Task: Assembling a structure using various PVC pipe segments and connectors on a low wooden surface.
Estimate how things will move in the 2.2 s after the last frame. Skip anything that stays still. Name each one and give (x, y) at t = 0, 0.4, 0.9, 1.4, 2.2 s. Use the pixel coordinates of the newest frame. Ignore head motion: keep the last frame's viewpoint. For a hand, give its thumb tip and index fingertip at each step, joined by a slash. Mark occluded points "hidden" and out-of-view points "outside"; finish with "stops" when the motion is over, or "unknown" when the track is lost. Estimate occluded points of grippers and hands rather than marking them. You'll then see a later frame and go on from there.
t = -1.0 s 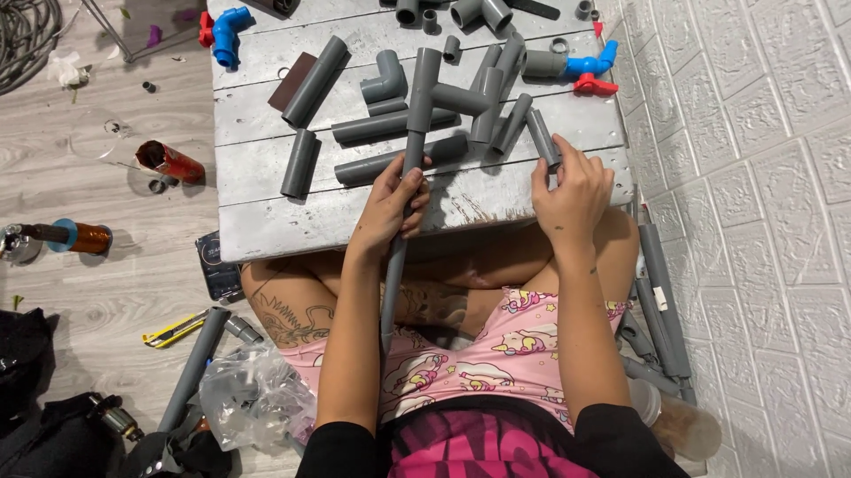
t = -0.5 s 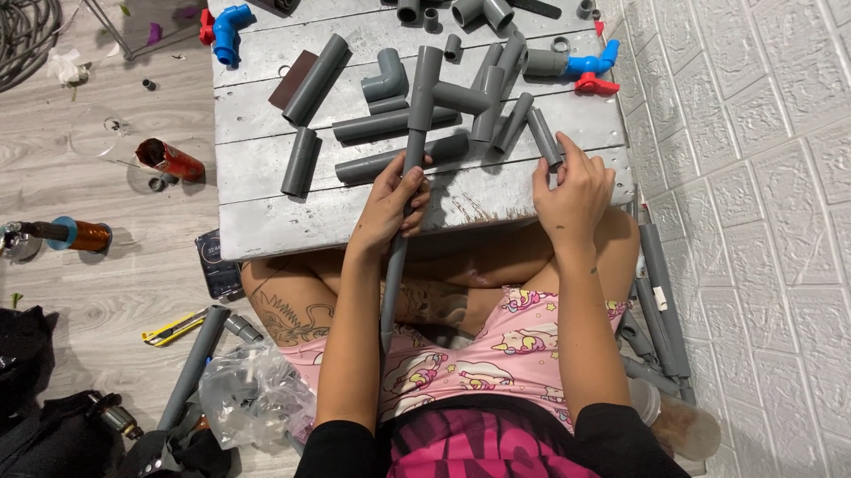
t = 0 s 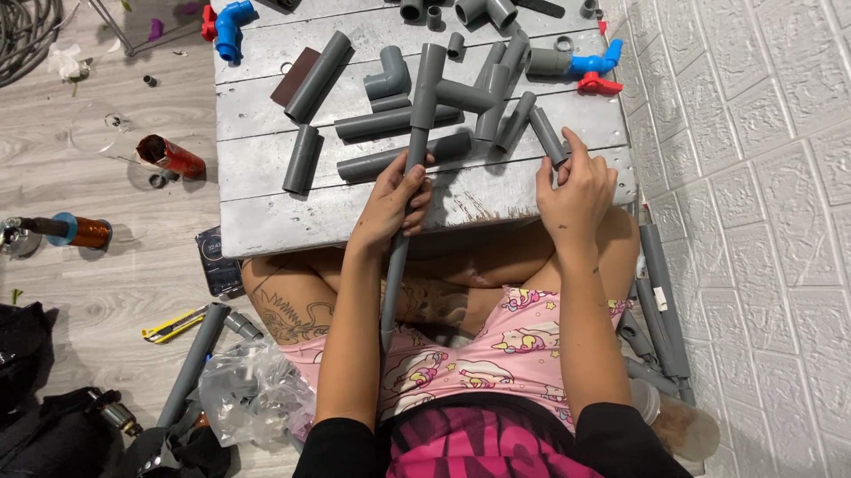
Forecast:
long gray PVC pipe assembly with T-connectors: (418, 146) (389, 145) (418, 143) (413, 143) (409, 141)
left hand: (419, 164)/(432, 161) (372, 150)/(383, 181) (419, 159)/(437, 169) (404, 157)/(424, 166) (390, 154)/(419, 168)

